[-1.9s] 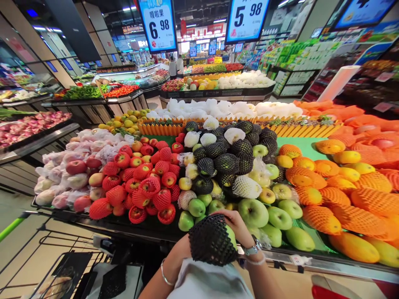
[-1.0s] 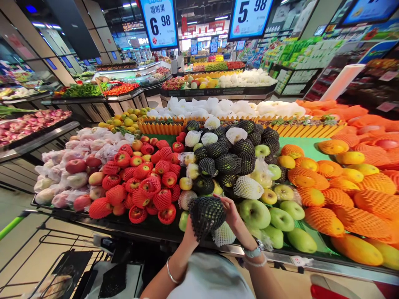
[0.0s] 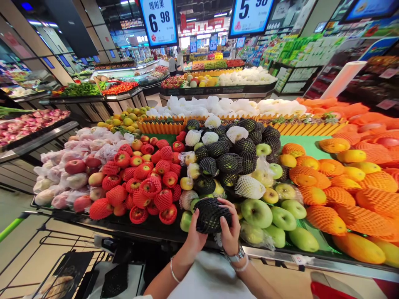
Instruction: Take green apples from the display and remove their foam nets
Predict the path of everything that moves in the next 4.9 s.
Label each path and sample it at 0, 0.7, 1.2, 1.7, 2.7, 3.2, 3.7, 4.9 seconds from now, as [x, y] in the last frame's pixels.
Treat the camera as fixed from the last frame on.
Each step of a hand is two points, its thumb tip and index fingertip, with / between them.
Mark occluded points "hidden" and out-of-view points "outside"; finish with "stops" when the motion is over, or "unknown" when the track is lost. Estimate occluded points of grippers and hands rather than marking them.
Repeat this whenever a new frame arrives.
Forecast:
green apple: [212, 215] [206, 221] [203, 222] [200, 219] [205, 227] [211, 223] stops
black foam net: [212, 215] [206, 221] [201, 222] [200, 219] [205, 227] [211, 223] stops
left hand: [197, 207]/[207, 203] [194, 207]/[202, 206] [191, 210]/[196, 209] [184, 210]/[190, 205] [200, 220]/[203, 213] [210, 224]/[211, 206] [209, 222]/[211, 209] [202, 219]/[209, 213]
right hand: [221, 217]/[219, 209] [221, 228]/[216, 225] [210, 231]/[199, 222] [212, 223]/[210, 201] [216, 217]/[208, 205] [219, 215]/[214, 208] [220, 214]/[213, 208] [218, 212]/[210, 208]

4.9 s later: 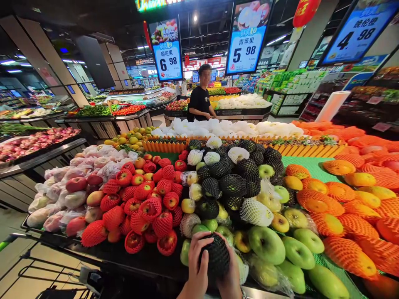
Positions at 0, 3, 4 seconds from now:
green apple: [214, 255] [240, 219] [240, 219]
black foam net: [214, 255] [240, 219] [240, 219]
black foam net: hidden [170, 261] [221, 244]
left hand: [206, 250]/[214, 243] [164, 248]/[160, 238] [210, 232]/[205, 232]
right hand: [224, 241]/[215, 236] [266, 236]/[259, 231] [237, 243]/[235, 240]

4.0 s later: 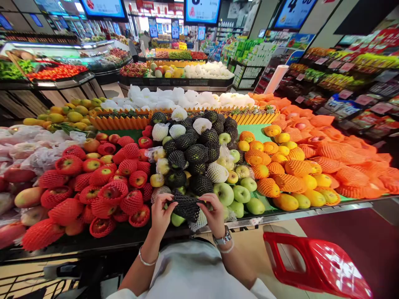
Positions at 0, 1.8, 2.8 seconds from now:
black foam net: [186, 207] [166, 200] [188, 205]
left hand: [176, 201]/[172, 202] [158, 191]/[168, 183] [180, 213]/[188, 205]
right hand: [199, 202]/[197, 201] [217, 196]/[218, 184] [243, 191]/[221, 184]

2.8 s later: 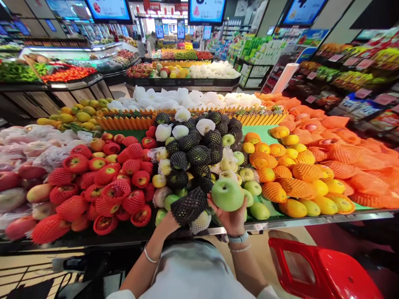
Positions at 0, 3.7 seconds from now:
large green apple: [227, 194] [207, 204]
black foam net: [189, 206] [205, 203]
left hand: [181, 214]/[189, 206] [206, 226]/[203, 209]
right hand: [246, 195]/[224, 187] [221, 199]/[213, 190]

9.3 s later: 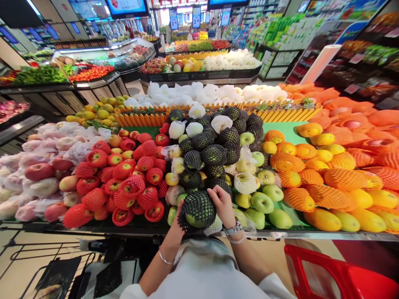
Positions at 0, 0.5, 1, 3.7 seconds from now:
large green apple: [199, 209] [194, 206] [184, 197] [201, 205]
black foam net: [198, 210] [194, 206] [185, 198] [199, 203]
left hand: [184, 216]/[184, 202] [182, 198]/[188, 198] [171, 192]/[181, 192] [195, 214]/[188, 190]
right hand: [208, 188]/[215, 199] [204, 187]/[208, 193] [200, 204]/[195, 200] [224, 211]/[211, 188]

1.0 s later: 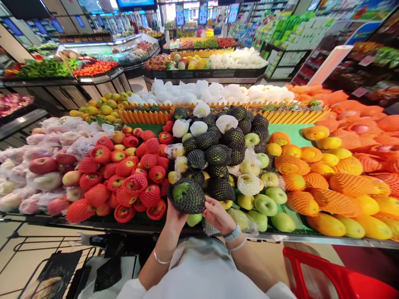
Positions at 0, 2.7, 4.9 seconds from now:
large green apple: [187, 196] [205, 205] [266, 191]
black foam net: [188, 197] [202, 203] [261, 191]
left hand: [174, 191]/[184, 191] [199, 214]/[191, 189] [132, 240]/[137, 235]
right hand: [204, 204]/[199, 200] [229, 212]/[215, 188] unknown

